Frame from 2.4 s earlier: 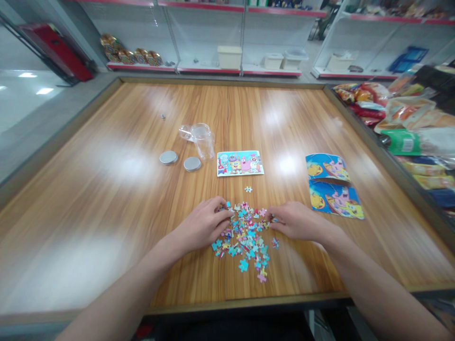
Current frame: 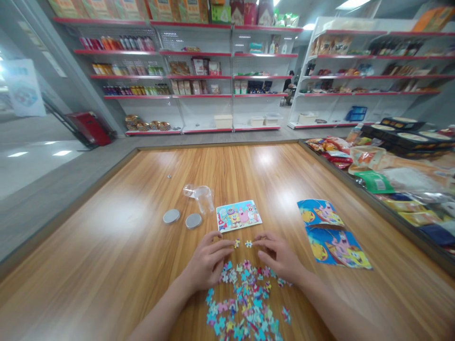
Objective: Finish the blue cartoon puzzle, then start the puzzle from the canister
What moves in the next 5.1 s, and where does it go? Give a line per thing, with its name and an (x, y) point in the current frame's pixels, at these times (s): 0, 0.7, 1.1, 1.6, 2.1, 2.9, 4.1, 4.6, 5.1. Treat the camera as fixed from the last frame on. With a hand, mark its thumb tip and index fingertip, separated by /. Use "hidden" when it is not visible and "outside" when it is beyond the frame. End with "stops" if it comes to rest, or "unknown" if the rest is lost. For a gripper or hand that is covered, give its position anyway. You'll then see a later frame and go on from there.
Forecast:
left hand: (221, 257)/(235, 251) (231, 268)/(241, 250) (232, 274)/(242, 253) stops
right hand: (259, 254)/(252, 247) (254, 261)/(245, 247) (253, 264)/(245, 248) (252, 267)/(243, 250) (253, 266)/(243, 250) stops

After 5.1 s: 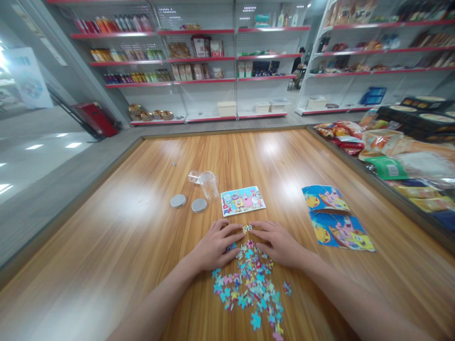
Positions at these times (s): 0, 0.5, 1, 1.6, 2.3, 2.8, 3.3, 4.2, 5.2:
right hand: (258, 244)/(248, 232) (257, 244)/(248, 232) (255, 247)/(247, 232) (259, 246)/(251, 244) (263, 237)/(253, 235) (261, 242)/(250, 234) (263, 241)/(250, 235) (274, 265)/(263, 256) (265, 233)/(264, 234)

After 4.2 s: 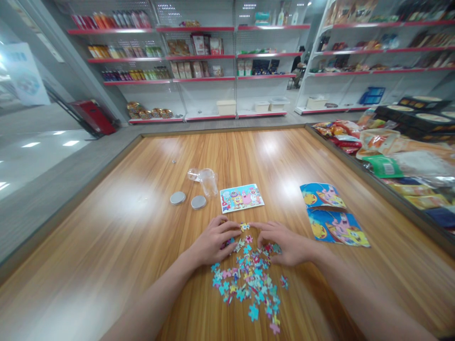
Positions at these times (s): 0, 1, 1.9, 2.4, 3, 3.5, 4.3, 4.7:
dark patterned puzzle piece: hidden (262, 233) (257, 230) (255, 231) (252, 232) (250, 232) (249, 229) (248, 229)
right hand: (272, 260)/(262, 252) (263, 230)/(262, 230) (260, 234)/(254, 224) (260, 234)/(255, 228) (259, 235)/(254, 229) (259, 236)/(250, 231) (259, 234)/(250, 228) (260, 235)/(250, 225)

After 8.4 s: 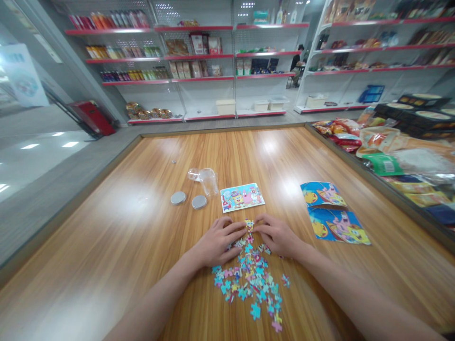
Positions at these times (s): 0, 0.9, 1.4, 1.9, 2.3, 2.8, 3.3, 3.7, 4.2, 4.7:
right hand: (263, 232)/(252, 231) (262, 231)/(251, 229) (262, 231)/(252, 230) (262, 231)/(253, 230) (262, 231)/(254, 232) (258, 239)/(247, 235) (253, 258)/(247, 247) (253, 260)/(247, 245) (253, 274)/(250, 250) (253, 280)/(253, 263)

